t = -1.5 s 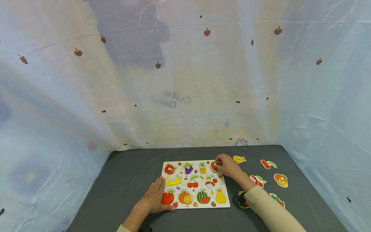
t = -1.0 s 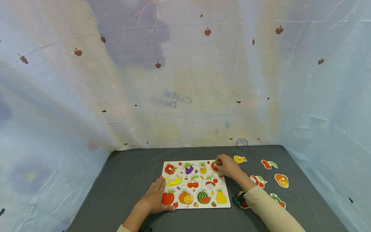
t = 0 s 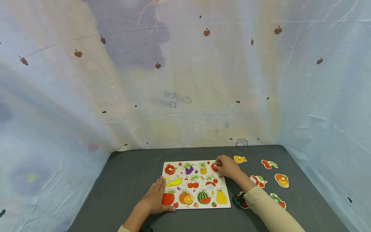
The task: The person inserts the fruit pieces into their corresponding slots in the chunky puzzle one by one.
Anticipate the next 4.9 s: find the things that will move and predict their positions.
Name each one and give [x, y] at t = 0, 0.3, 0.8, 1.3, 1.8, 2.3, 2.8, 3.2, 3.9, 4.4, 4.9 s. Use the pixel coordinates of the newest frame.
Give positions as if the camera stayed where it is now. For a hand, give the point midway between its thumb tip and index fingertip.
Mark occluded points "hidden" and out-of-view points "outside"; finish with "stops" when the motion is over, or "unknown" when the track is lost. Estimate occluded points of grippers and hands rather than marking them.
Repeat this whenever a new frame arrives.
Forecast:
right hand: [214, 168] [214, 168] [214, 168] [218, 170] [225, 172] [238, 176] [249, 187] [257, 195] [260, 201] [262, 201] [259, 199]

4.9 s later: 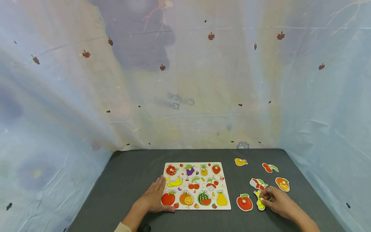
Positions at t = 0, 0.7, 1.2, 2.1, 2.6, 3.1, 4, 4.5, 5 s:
yellow banana puzzle piece: [260, 200] [235, 187] [221, 185] [202, 179] [190, 180] [181, 181] [173, 183] stops
right hand: [259, 202] [234, 189] [221, 185] [202, 180] [189, 182] [182, 183] [173, 183] stops

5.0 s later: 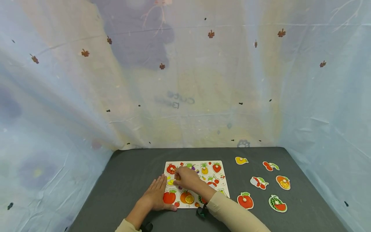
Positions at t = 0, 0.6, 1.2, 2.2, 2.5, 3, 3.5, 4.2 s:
right hand: [172, 183] [174, 184] [184, 179] [209, 179] [219, 178] [240, 173] [259, 166] [269, 165]

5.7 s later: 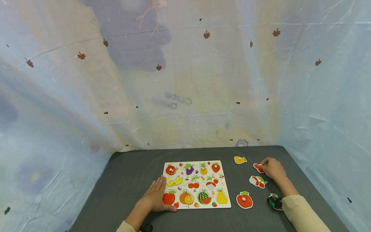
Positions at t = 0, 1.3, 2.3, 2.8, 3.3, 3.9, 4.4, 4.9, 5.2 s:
red cherry puzzle piece: [260, 168] [225, 170] [206, 178] [198, 182] [193, 183] stops
right hand: [260, 166] [223, 170] [203, 178] [195, 181] [191, 182] [189, 183] [189, 183] [194, 183] [198, 183]

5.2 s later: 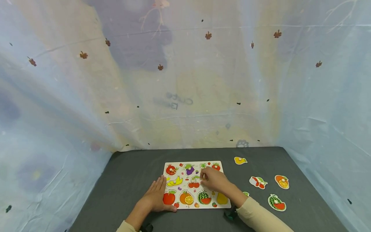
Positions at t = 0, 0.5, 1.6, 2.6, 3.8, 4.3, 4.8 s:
red and white lychee puzzle piece: [258, 182] [258, 182] hidden [255, 182] [255, 181] [247, 179] [237, 178]
right hand: [199, 183] [208, 180] [236, 181] [254, 181] [257, 184] [249, 180] [238, 179]

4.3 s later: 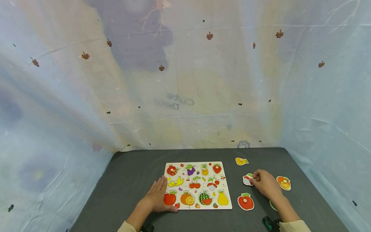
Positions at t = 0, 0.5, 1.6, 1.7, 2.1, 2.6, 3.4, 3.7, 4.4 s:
red and white lychee puzzle piece: [249, 180] [238, 179] [220, 182] [218, 182] [213, 184] stops
right hand: [250, 181] [239, 180] [220, 182] [218, 182] [213, 183] [211, 184] [211, 184] [211, 184] [215, 184]

